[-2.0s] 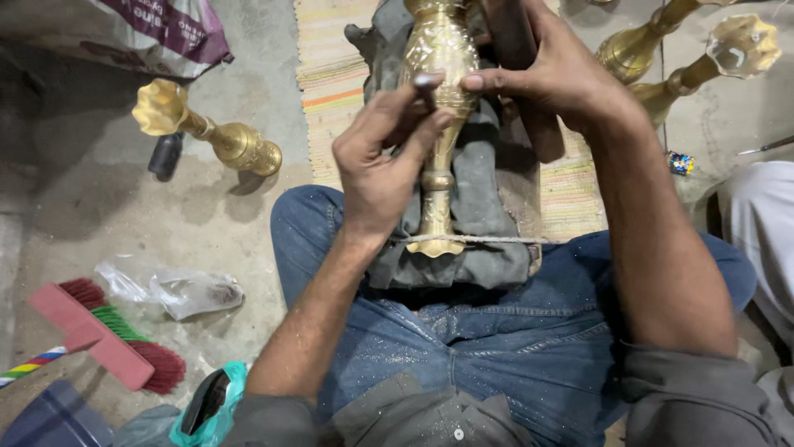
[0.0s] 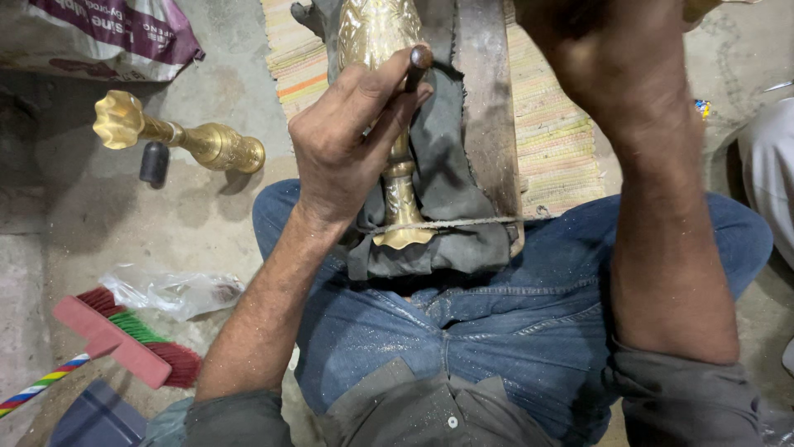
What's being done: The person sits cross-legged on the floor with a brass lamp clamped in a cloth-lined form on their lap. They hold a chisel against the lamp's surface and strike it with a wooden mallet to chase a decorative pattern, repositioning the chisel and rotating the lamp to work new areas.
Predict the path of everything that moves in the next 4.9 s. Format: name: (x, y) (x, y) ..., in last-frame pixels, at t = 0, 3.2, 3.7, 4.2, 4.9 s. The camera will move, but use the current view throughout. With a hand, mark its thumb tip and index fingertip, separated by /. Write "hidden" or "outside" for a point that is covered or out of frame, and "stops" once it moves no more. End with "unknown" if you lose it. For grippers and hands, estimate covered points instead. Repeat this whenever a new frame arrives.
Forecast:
metal chisel: (416, 71) (417, 63) (416, 59) (332, 71) (416, 80)
left hand: (423, 100)/(411, 57) (420, 93)/(406, 55) (422, 93)/(407, 53) (381, 88)/(358, 50) (419, 105)/(404, 66)
right hand: (547, 15)/(559, 2) (555, 19)/(564, 18) unknown

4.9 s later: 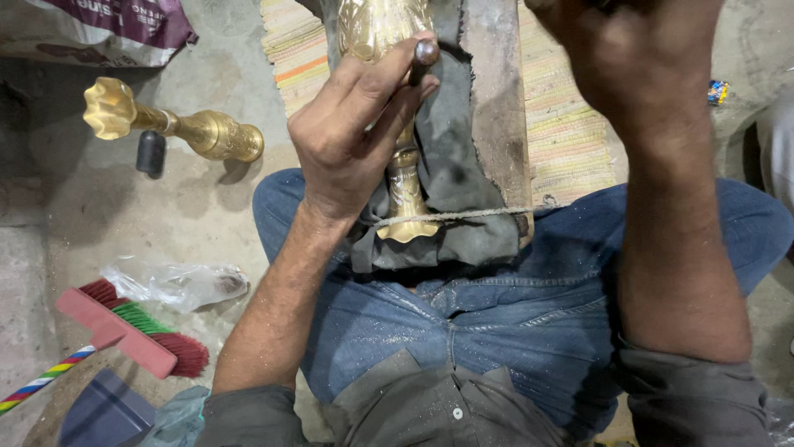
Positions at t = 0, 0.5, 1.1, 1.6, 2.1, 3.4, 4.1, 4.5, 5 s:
metal chisel: (421, 63) (415, 68) (422, 51) (425, 47) (420, 63) (429, 48) (432, 49) (435, 52) (429, 72)
wooden mallet: hidden (477, 15) hidden hidden hidden hidden hidden hidden (504, 21)
left hand: (424, 90)/(408, 48) (426, 86)/(409, 42) (428, 86)/(413, 37) (431, 83)/(414, 35) (429, 86)/(416, 38) (429, 87)/(415, 42) (430, 92)/(422, 46) (436, 93)/(419, 42) (441, 96)/(434, 46)
right hand: (561, 6)/(578, 6) (551, 23)/(556, 12) (553, 7)/(564, 3) (544, 13)/(549, 10) unknown

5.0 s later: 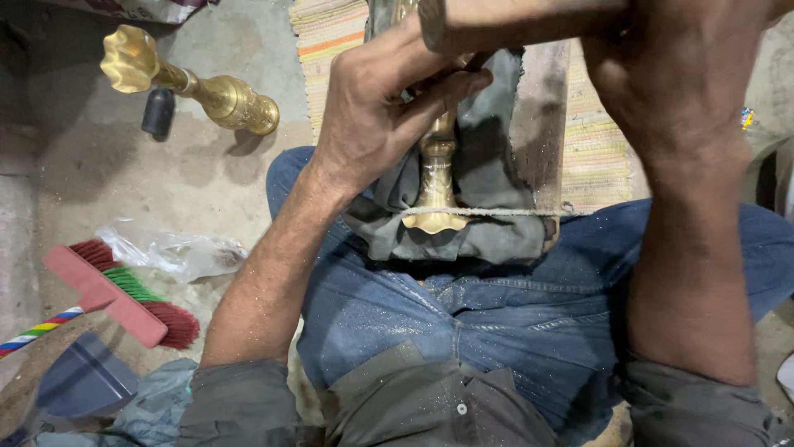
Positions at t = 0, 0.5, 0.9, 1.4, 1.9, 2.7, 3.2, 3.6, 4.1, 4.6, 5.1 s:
engraved brass lamp: (439, 124) (439, 124) (439, 124) (439, 124) (439, 124) (439, 124) (439, 124) (439, 124) (439, 124) (439, 124) (438, 40)
metal chisel: (473, 62) (479, 57) (482, 57) (487, 56) (500, 44) (499, 47) (498, 48) (497, 49) (489, 54) (482, 59) outside
wooden mallet: (546, 20) (578, 9) (564, 19) (582, 4) hidden hidden (576, 20) (577, 22) (578, 24) (654, 6) (551, 60)
left hand: (480, 88)/(483, 35) (484, 87)/(485, 42) (477, 85)/(482, 37) (485, 87)/(485, 39) (479, 89)/(483, 44) (481, 90)/(486, 43) (479, 88)/(488, 41) (480, 90)/(492, 47) (472, 89)/(488, 43) (464, 90)/(480, 50) (382, 23)/outside
right hand: (623, 19)/(634, 31) (635, 6)/(640, 21) (645, 5)/(647, 22) (652, 3)/(650, 23) (657, 3)/(653, 27) (664, 5)/(658, 23) (644, 12)/(639, 29) (656, 8)/(656, 25) (647, 17)/(660, 24) (621, 21)/(646, 29) (453, 26)/(492, 12)

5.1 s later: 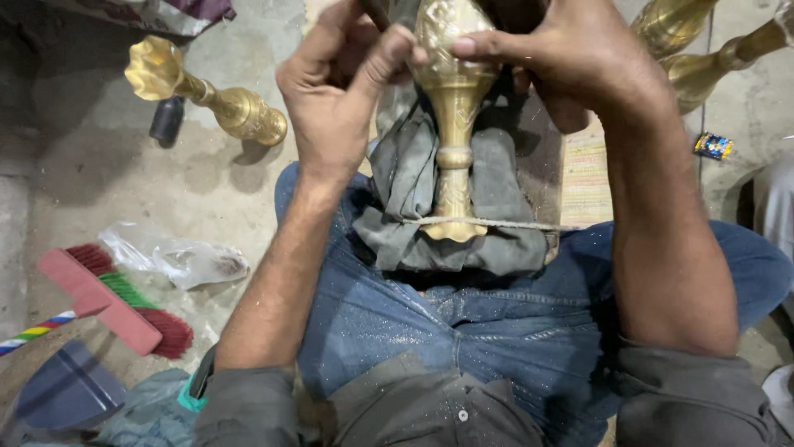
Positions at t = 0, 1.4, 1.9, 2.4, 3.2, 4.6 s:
engraved brass lamp: (454, 65) (452, 126) stops
metal chisel: (377, 15) (486, 71) (498, 57) (489, 67) (499, 54) (485, 70)
wooden mallet: (552, 87) (573, 44) (571, 43) (569, 43) hidden (571, 46)
left hand: (401, 47)/outside (482, 103)/(489, 52) (484, 99)/(490, 54) (487, 96)/(489, 55) (481, 96)/(488, 56) (476, 95)/(491, 50)
right hand: (462, 52)/(498, 41) (622, 58)/(632, 64) (616, 50)/(632, 63) (634, 58)/(641, 50) (634, 53)/(643, 45) (640, 58)/(659, 42)

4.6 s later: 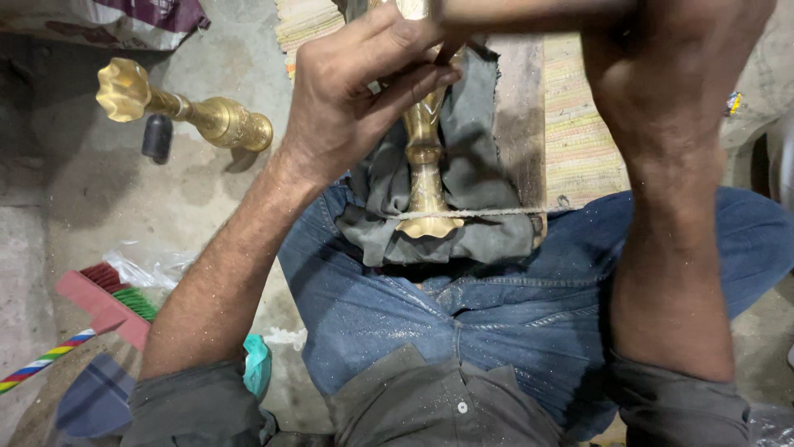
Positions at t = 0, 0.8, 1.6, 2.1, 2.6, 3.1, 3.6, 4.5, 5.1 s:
wooden mallet: (546, 12) (526, 18) hidden hidden hidden (513, 23) (520, 23) (531, 21) (522, 26)
left hand: (443, 79)/(448, 31) (445, 103)/(438, 57) (451, 100)/(448, 55) (451, 98)/(445, 49) (451, 98)/(448, 49) (455, 95)/(448, 43) (454, 96)/(448, 51) (451, 100)/(453, 52) (453, 97)/(451, 44)
right hand: (623, 16)/outside (593, 27)/(605, 3) (585, 28)/(604, 4) (579, 32)/(594, 28) (584, 27)/(584, 34) (572, 16)/(590, 30) (574, 30)/(595, 40) (585, 25)/(596, 33) (585, 29)/(595, 26)

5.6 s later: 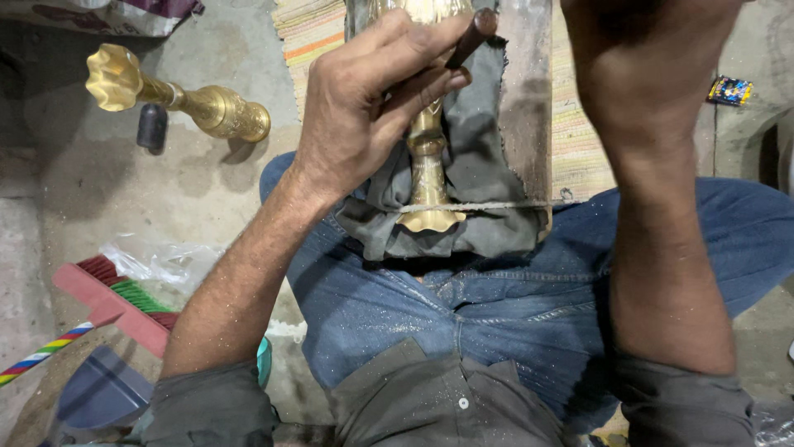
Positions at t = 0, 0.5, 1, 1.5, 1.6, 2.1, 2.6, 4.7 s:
metal chisel: (469, 42) (443, 42) (455, 45) (451, 58) (455, 42) (457, 41) (458, 41) hidden
left hand: (458, 88)/(463, 38) (443, 81)/(441, 25) (452, 94)/(450, 40) (452, 89)/(451, 36) (450, 88)/(448, 38) (450, 84)/(445, 32) (450, 84)/(450, 30) (446, 91)/(451, 56)

